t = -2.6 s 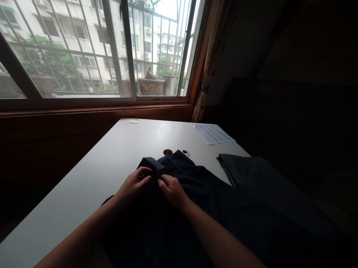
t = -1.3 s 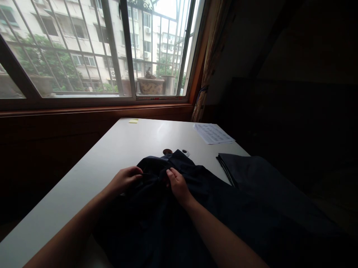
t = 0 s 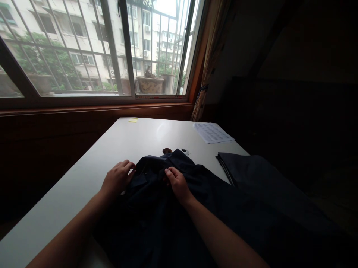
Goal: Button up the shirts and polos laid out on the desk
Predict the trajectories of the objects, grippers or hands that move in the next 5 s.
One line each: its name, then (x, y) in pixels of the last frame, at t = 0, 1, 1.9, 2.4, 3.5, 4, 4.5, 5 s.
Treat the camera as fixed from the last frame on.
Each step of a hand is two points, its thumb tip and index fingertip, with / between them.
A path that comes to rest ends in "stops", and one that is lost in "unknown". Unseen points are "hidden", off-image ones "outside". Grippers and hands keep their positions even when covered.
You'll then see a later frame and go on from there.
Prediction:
left hand: (137, 171)/(137, 171) (151, 184)/(154, 184) (154, 184)/(154, 186) (154, 183)/(156, 180) (154, 180)/(155, 181) (154, 181)/(156, 182) (154, 182)/(155, 180) (152, 181)/(154, 178)
right hand: (167, 169)/(165, 176) (158, 182)/(158, 180) (161, 178)/(160, 180) (160, 179)/(159, 182) (157, 183)/(158, 182) (159, 181)/(159, 183) (158, 181)/(159, 184) (157, 183)/(157, 184)

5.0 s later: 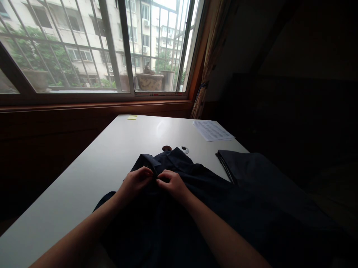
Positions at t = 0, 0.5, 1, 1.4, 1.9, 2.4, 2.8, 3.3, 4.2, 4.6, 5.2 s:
left hand: (152, 179)/(154, 176) (152, 180)/(155, 177) (156, 182)/(157, 183) (154, 179)/(155, 182) (154, 178)/(155, 180) (154, 179)/(155, 179) (153, 178)/(154, 179) (153, 178)/(154, 177) (156, 182)/(156, 184) (154, 179)/(154, 181) (153, 178)/(153, 181)
right hand: (157, 181)/(157, 181) (158, 178)/(157, 178) (157, 179)/(161, 177) (158, 178)/(159, 176) (155, 183)/(157, 181) (156, 182)/(156, 180) (157, 180)/(155, 179) (157, 181)/(156, 180) (158, 178)/(162, 177) (160, 177)/(163, 176) (156, 183)/(157, 184)

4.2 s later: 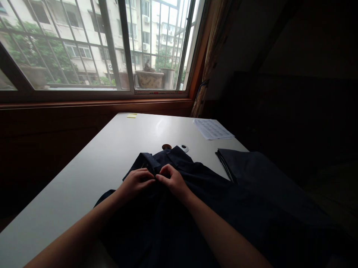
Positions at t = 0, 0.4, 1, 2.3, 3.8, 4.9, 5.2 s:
left hand: (156, 180)/(155, 182) (154, 177)/(153, 179) (153, 176)/(152, 179) (153, 175)/(153, 178) (152, 172)/(152, 173) (148, 176)/(150, 172) (144, 177)/(147, 171)
right hand: (157, 176)/(161, 175) (159, 175)/(162, 174) (155, 181)/(156, 182) (156, 181)/(156, 181) (158, 178)/(161, 171) (171, 164)/(169, 170) (171, 163)/(171, 172)

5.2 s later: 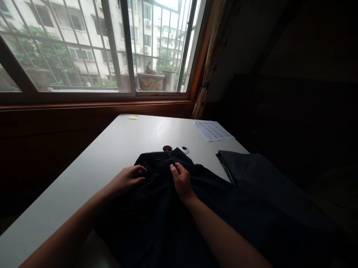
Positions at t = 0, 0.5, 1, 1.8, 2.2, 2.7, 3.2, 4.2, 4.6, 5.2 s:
navy collared button-up shirt: (168, 203) (168, 203) (168, 203) (168, 204) (168, 205) (168, 206) (169, 210) (172, 219) (173, 217) (173, 213)
left hand: (146, 178)/(148, 172) (138, 165)/(140, 161) (138, 164)/(139, 161) (140, 174)/(147, 175) (144, 181)/(152, 180) (142, 176)/(147, 178) (152, 185)/(156, 184) (151, 181)/(152, 181) (152, 180)/(152, 181) (151, 177)/(155, 171)
right hand: (172, 165)/(172, 173) (174, 164)/(173, 173) (174, 164)/(172, 173) (172, 165)/(165, 169) (172, 165)/(166, 170) (170, 166)/(164, 172) (170, 169)/(166, 174) (180, 218)/(177, 199) (167, 200)/(167, 192) (172, 188)/(171, 189)

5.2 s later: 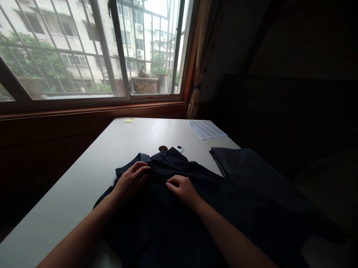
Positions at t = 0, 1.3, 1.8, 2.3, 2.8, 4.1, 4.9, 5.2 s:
left hand: (147, 175)/(151, 170) (162, 188)/(162, 192) (163, 187)/(166, 188) (162, 189)/(163, 188) (153, 179)/(153, 178) (169, 190)/(168, 193) (167, 186)/(166, 190) (166, 186)/(166, 189)
right hand: (167, 184)/(166, 185) (168, 187)/(168, 188) (173, 183)/(174, 185) (179, 181)/(183, 182) (178, 184)/(178, 185) (172, 187)/(173, 187) (170, 190)/(170, 190) (174, 185)/(174, 182)

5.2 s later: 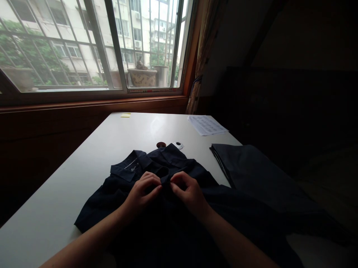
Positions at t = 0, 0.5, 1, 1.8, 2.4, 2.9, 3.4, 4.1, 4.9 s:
navy collared button-up shirt: (169, 206) (169, 207) (169, 207) (169, 207) (169, 207) (169, 208) (169, 208) (171, 209) (169, 214)
left hand: (162, 187)/(163, 190) (162, 185)/(162, 188) (165, 190)/(164, 191) (163, 189)/(164, 190) (165, 192)/(165, 192) (162, 191)/(165, 191) (161, 198)/(166, 195) (158, 196)/(166, 189) (149, 183)/(156, 179)
right hand: (171, 185)/(171, 182) (168, 194)/(167, 191) (171, 185)/(169, 186) (170, 188)/(170, 191) (169, 185)/(171, 188) (169, 188)/(170, 190) (170, 188)/(172, 192) (185, 169)/(185, 173) (184, 213)/(181, 200)

